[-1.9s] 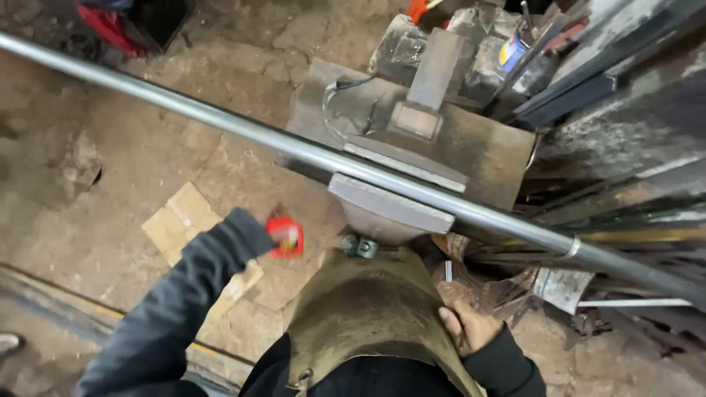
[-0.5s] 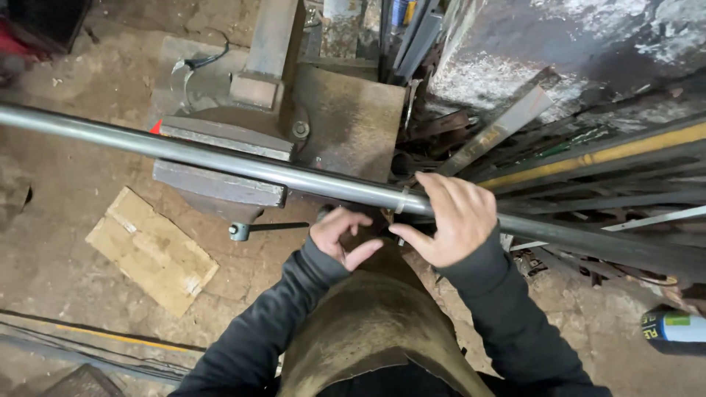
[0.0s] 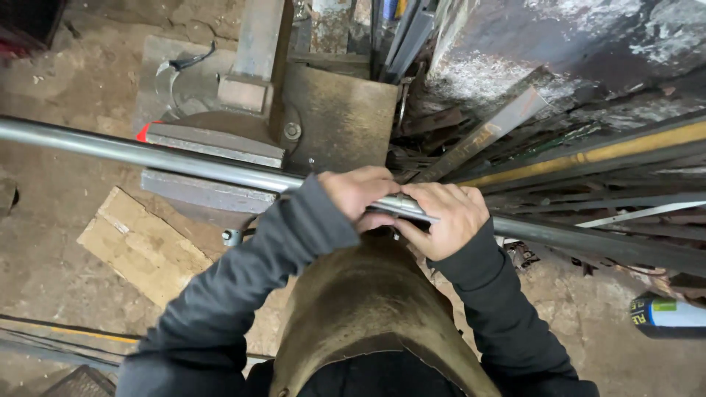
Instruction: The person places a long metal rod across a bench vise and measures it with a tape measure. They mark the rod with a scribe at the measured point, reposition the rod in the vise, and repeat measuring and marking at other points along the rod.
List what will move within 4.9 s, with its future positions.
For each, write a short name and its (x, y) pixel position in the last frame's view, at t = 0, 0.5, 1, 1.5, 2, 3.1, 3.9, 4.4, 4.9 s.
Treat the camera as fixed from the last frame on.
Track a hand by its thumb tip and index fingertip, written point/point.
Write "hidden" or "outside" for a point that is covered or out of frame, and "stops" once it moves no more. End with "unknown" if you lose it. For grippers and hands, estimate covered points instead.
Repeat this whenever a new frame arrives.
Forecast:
long metal rod: (370, 202) (372, 200) (373, 203) (375, 196) (378, 194) (380, 202) (382, 198) (389, 188) (388, 187)
thin metal scribe: (399, 211) (411, 206) (405, 212) (406, 214) (398, 229) (497, 261) (456, 256) (461, 256) (477, 267)
right hand: (395, 222)/(406, 190) (396, 217)/(410, 189) (412, 225)/(428, 187) (416, 245)/(429, 237) (414, 230)/(415, 210) (490, 260)/(477, 259) (465, 245)/(447, 259) (457, 254)/(442, 269) (472, 263)/(454, 275)

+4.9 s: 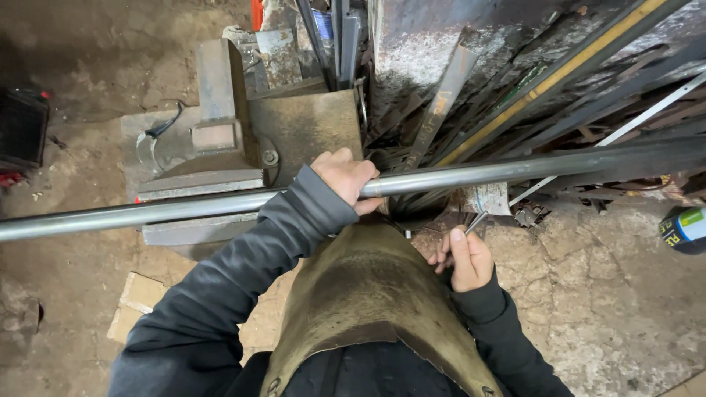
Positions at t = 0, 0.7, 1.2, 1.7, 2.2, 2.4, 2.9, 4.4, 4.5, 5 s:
long metal rod: (370, 187) (362, 191) (349, 195) stops
thin metal scribe: (463, 235) (441, 255) (419, 231) (420, 222) (422, 221) (420, 224) (414, 245) (432, 179) (432, 179) (424, 194)
right hand: (458, 233)/(445, 249) (445, 264)/(439, 272) (422, 220)/(419, 247) (422, 205)/(425, 237) (425, 204)/(428, 234) (420, 210)/(425, 238) (416, 235)/(419, 259) (424, 147)/(432, 182) (422, 148)/(430, 183) (417, 165)/(421, 200)

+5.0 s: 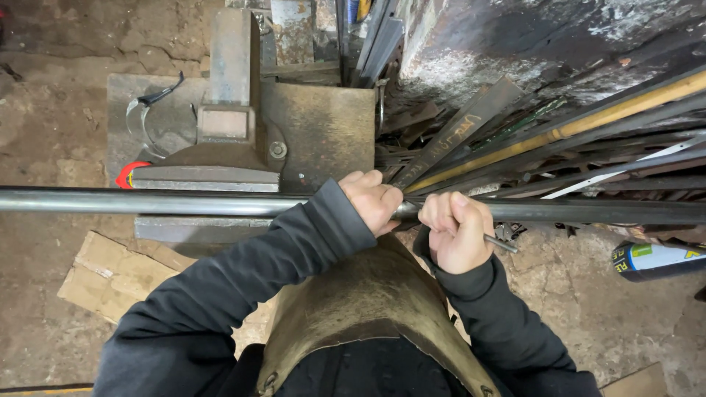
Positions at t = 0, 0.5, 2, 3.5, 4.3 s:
long metal rod: (370, 207) (371, 204) (403, 204) (399, 204) (372, 215)
thin metal scribe: (461, 227) (495, 274) (511, 199) (507, 200) (441, 277)
left hand: (391, 226)/(388, 206) (392, 222)/(387, 207) (399, 219)/(390, 202) (395, 222)/(389, 195) (365, 239)/(367, 193)
right hand: (460, 197)/(455, 231) (491, 250)/(485, 275) (485, 196)/(488, 201) (481, 198)/(487, 201) (417, 277)/(436, 273)

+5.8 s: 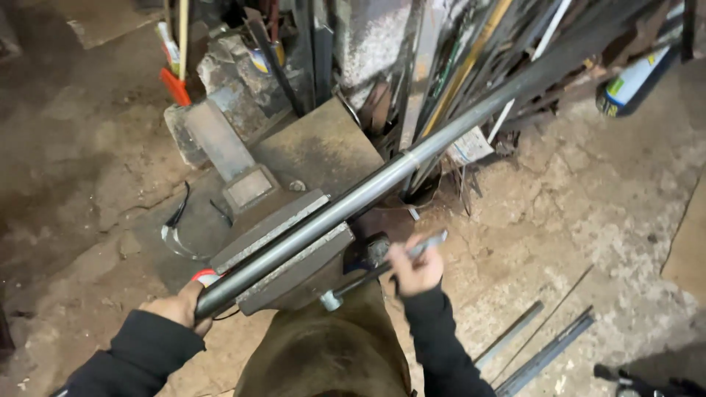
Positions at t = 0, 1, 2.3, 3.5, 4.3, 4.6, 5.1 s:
long metal rod: (381, 183) (388, 170) (387, 179) (383, 171) (420, 153) (409, 166) (423, 158)
thin metal scribe: hidden (368, 325) (391, 303) hidden (429, 226) (454, 215) (455, 230)
metal vise handle: (386, 266) (358, 308) (388, 296) (331, 293) hidden hidden hidden
left hand: (209, 318)/(201, 298) (214, 309)/(200, 285) (207, 317)/(197, 290) (213, 308)/(198, 280) (436, 194)/(421, 153) (431, 177)/(419, 148) (443, 165)/(433, 140)
right hand: (392, 249)/(403, 247) (333, 317)/(340, 307) (369, 291)/(372, 283) (365, 249)/(366, 242) (427, 235)/(434, 228) (451, 225)/(457, 216) (454, 238)/(459, 227)

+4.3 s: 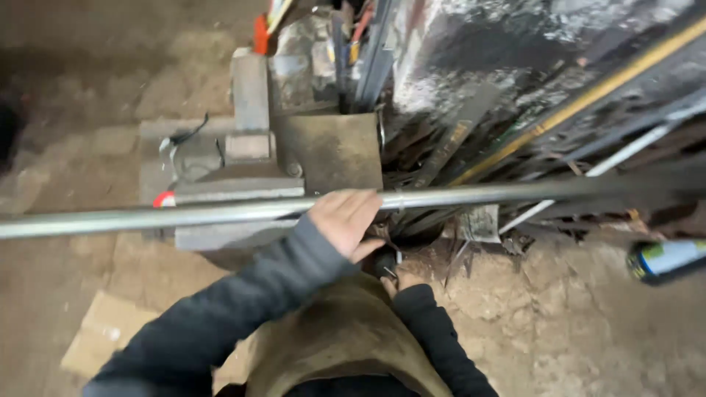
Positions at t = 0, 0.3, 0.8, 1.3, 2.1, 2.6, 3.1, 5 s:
long metal rod: (375, 202) (370, 209) (386, 208) (398, 197) (391, 197) (394, 195) (397, 186) hidden
thin metal scribe: (392, 275) (418, 276) (412, 290) (421, 296) (431, 296) (434, 298) (431, 298) hidden
left hand: (375, 245)/(374, 201) (387, 229)/(386, 197) (402, 223)/(401, 196) (411, 212)/(411, 185) (403, 211)/(399, 183) (401, 209)/(401, 179) (401, 204)/(398, 172) unknown
right hand: (384, 282)/(395, 279) (410, 284)/(421, 278) (407, 297)/(418, 289) (416, 304)/(423, 298) (425, 301)/(435, 296) (429, 303)/(437, 295) (425, 306)/(431, 297) unknown

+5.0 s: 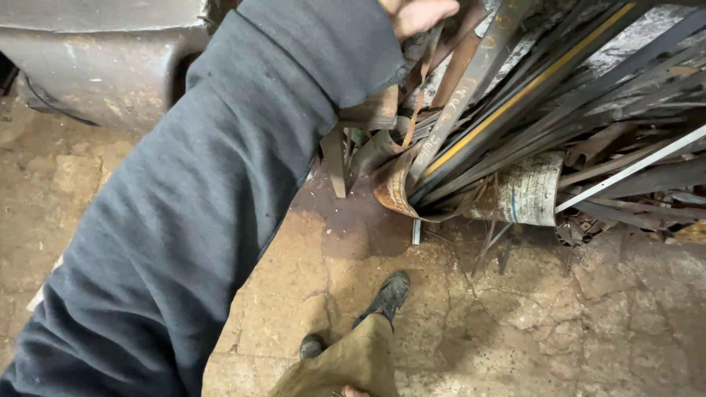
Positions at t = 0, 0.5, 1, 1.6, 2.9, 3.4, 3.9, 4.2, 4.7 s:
thin metal scribe: hidden hidden hidden hidden hidden outside outside outside (513, 54)

